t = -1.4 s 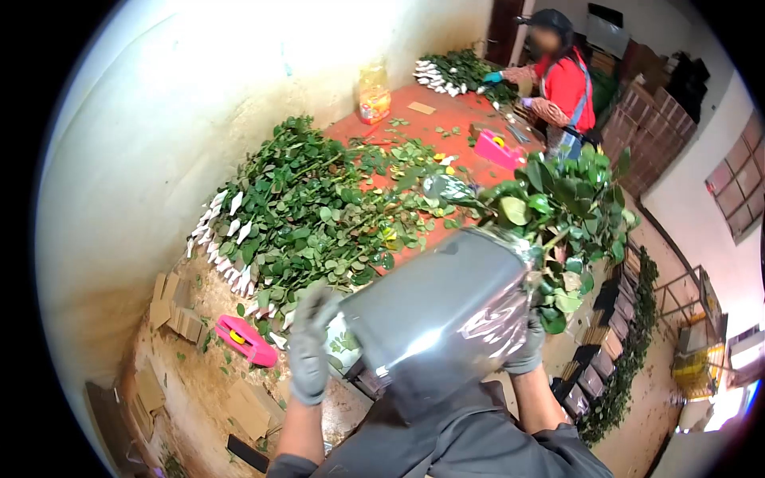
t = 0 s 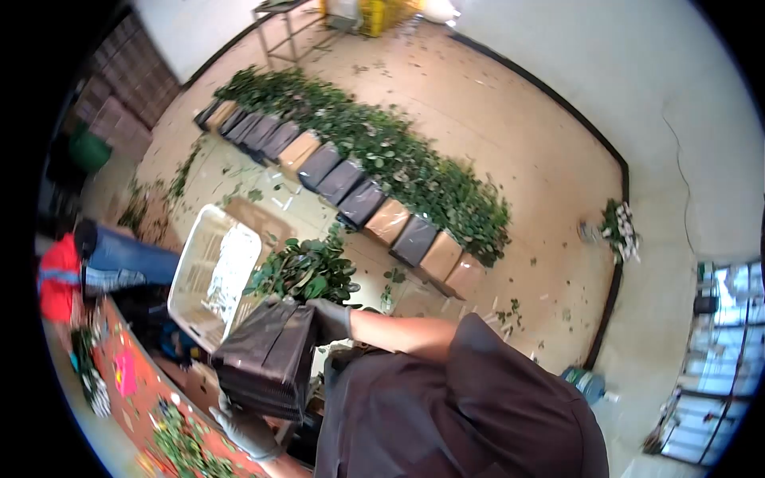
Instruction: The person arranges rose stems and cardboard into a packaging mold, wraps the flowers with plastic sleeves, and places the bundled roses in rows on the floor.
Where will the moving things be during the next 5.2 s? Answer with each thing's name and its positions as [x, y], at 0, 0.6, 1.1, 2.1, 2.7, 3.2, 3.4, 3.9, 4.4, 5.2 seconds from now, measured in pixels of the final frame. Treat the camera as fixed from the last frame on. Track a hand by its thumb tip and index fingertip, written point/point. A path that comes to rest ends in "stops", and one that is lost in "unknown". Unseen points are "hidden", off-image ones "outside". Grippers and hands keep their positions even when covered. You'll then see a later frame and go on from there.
rose bundle in black wrap: [287, 317] [379, 249] [487, 266] [473, 252] stops
left hand: [215, 408]/[226, 385] [278, 267]/[293, 270] [457, 296]/[443, 279] [448, 292]/[441, 278] [373, 355]/[361, 351] [407, 394]/[402, 396] [401, 397]/[402, 396] [369, 428]/[372, 426] [388, 466]/[390, 463] outside
right hand: [298, 308]/[283, 319] [385, 277]/[386, 265] [497, 279]/[493, 278] [484, 267]/[487, 273] [457, 294]/[458, 295] [427, 273]/[430, 273] [406, 297]/[403, 294] [303, 319]/[308, 317] [268, 390]/[266, 384] [252, 471]/[238, 468]

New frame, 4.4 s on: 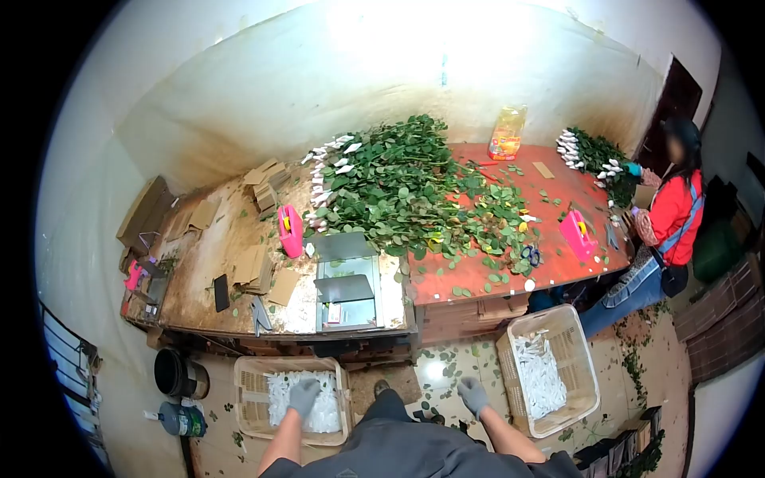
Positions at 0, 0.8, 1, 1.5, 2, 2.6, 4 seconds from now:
bunch of loose roses with white bud sleeves: [382, 215] [382, 215] [382, 215] [385, 199] [390, 200] [394, 153] [404, 188]
left hand: [317, 384]/[316, 381] [319, 213]/[320, 206] [346, 222]/[349, 204] [364, 224]/[372, 193] [367, 226]/[375, 198] [355, 171]/[361, 152] [375, 202]/[388, 184]
right hand: [458, 384]/[461, 381] [426, 279]/[440, 269] [425, 279]/[440, 269] stops

